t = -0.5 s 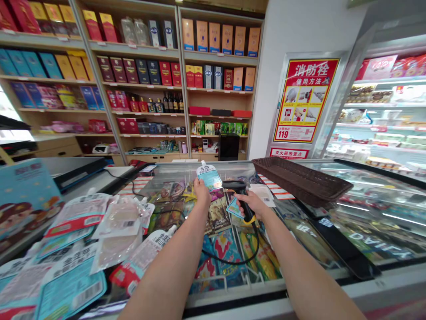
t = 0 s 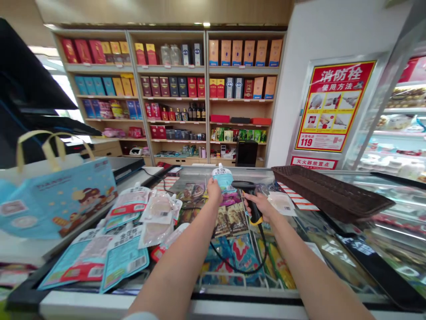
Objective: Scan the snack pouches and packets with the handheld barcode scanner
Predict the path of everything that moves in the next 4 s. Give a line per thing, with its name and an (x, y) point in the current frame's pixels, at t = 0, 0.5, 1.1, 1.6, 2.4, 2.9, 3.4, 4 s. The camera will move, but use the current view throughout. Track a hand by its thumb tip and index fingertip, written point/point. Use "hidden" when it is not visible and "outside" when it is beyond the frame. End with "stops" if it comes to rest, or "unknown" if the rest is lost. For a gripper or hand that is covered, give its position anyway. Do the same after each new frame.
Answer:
black and yellow barcode scanner: (251, 198) (194, 206) (200, 204) (260, 195) (266, 198) (264, 203) (264, 204) (240, 198)
blue and white snack pouch: (222, 178) (196, 188) (152, 204) (168, 227) stops
blue and white snack pouch: (257, 211) (257, 211) (257, 211) (250, 199) (240, 184) (236, 182) (237, 183) (208, 178)
right hand: (242, 195)/(243, 197) (182, 203)/(188, 205) (191, 201)/(196, 202) (252, 189)/(252, 192) (258, 192)/(261, 196) (254, 199)/(260, 204) (254, 202)/(261, 206) (231, 194)/(234, 199)

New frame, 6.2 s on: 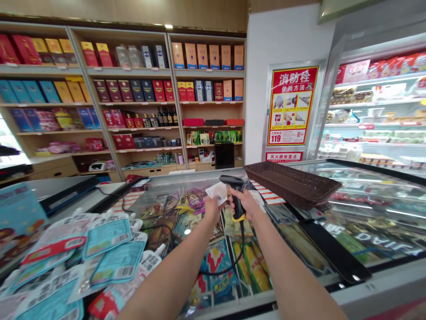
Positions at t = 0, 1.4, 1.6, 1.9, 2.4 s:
black and yellow barcode scanner: (236, 194) (224, 206) (213, 205) (171, 215) (134, 226)
clear snack packet with white label: hidden (202, 195) (190, 194) (113, 203) (50, 238)
right hand: (228, 190)/(230, 193) (215, 204)/(219, 209) (204, 203)/(209, 209) (158, 215)/(167, 219) (116, 228)/(129, 228)

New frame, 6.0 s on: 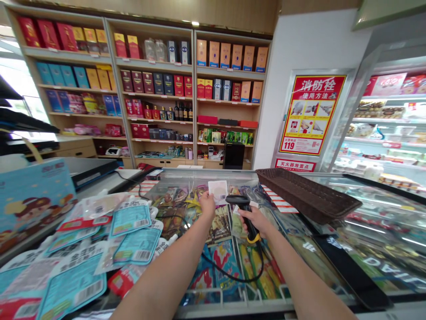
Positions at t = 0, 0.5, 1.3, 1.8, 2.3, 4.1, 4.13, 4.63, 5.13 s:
black and yellow barcode scanner: (245, 213) (223, 209) (160, 214) (226, 205) (257, 200) (237, 203) (234, 202) (166, 215) (131, 222)
clear snack packet with white label: (218, 192) (184, 196) (106, 206) (102, 203) (102, 203) (102, 203) (102, 203) hidden hidden
clear snack packet with white label: (253, 207) (253, 207) (253, 207) (253, 207) (242, 196) (208, 182) (203, 180) (106, 192) (108, 203)
right hand: (235, 212)/(241, 214) (213, 207)/(218, 210) (145, 214)/(155, 216) (218, 202)/(221, 206) (250, 196)/(252, 200) (230, 198)/(231, 201) (226, 197)/(228, 201) (155, 208)/(160, 212) (117, 215)/(123, 220)

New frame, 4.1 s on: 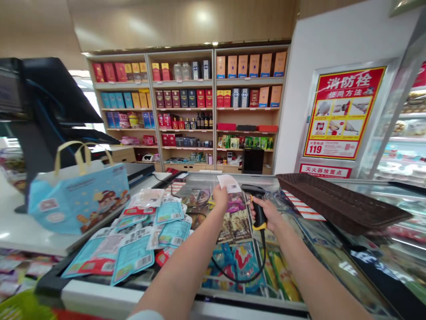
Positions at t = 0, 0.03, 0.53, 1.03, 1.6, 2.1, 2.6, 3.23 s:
black and yellow barcode scanner: (257, 203) (254, 202) (196, 208) (170, 212) (213, 229) (221, 214) (224, 208) (219, 222)
clear snack packet with white label: (229, 183) (225, 181) (150, 187) (151, 197) stops
red and white snack pouch: (168, 254) (168, 254) (168, 254) (168, 254) (168, 254) (177, 258) (184, 261) (157, 295)
left hand: (226, 186)/(227, 184) (222, 185)/(223, 182) (143, 191)/(146, 187) (139, 198)/(135, 191) (168, 259)/(168, 248) unknown
right hand: (250, 197)/(252, 201) (246, 197)/(248, 200) (187, 201)/(191, 205) (161, 205)/(165, 209) (204, 255)/(195, 248) unknown

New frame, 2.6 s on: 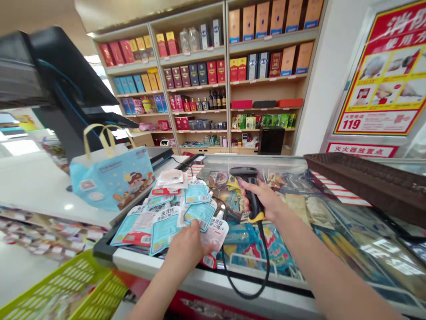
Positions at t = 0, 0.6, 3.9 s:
black and yellow barcode scanner: (250, 189) (243, 203) (236, 199)
red and white snack pouch: (212, 238) (192, 273) (198, 179)
left hand: (209, 248)/(199, 232) (186, 263)/(186, 264) (195, 173)/(195, 170)
right hand: (240, 185)/(244, 191) (236, 195)/(238, 204) (225, 198)/(234, 202)

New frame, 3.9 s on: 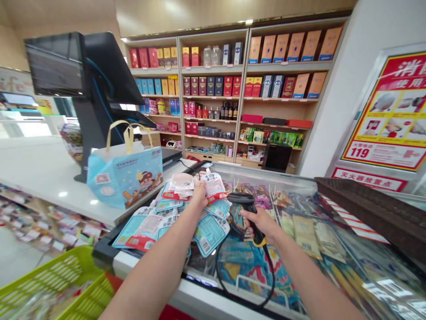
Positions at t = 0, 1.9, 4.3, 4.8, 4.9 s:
black and yellow barcode scanner: (249, 213) (352, 229) (270, 211) (354, 236) (368, 242)
blue and white snack pouch: (218, 208) (218, 208) (241, 183) (283, 199) (292, 202)
red and white snack pouch: (213, 187) (351, 227) stops
left hand: (205, 180)/(205, 177) (293, 188)/(291, 191) (235, 176)/(234, 178) unknown
right hand: (238, 211)/(246, 216) (335, 218)/(344, 229) (260, 206)/(267, 213) (337, 224)/(346, 234) (348, 228)/(360, 239)

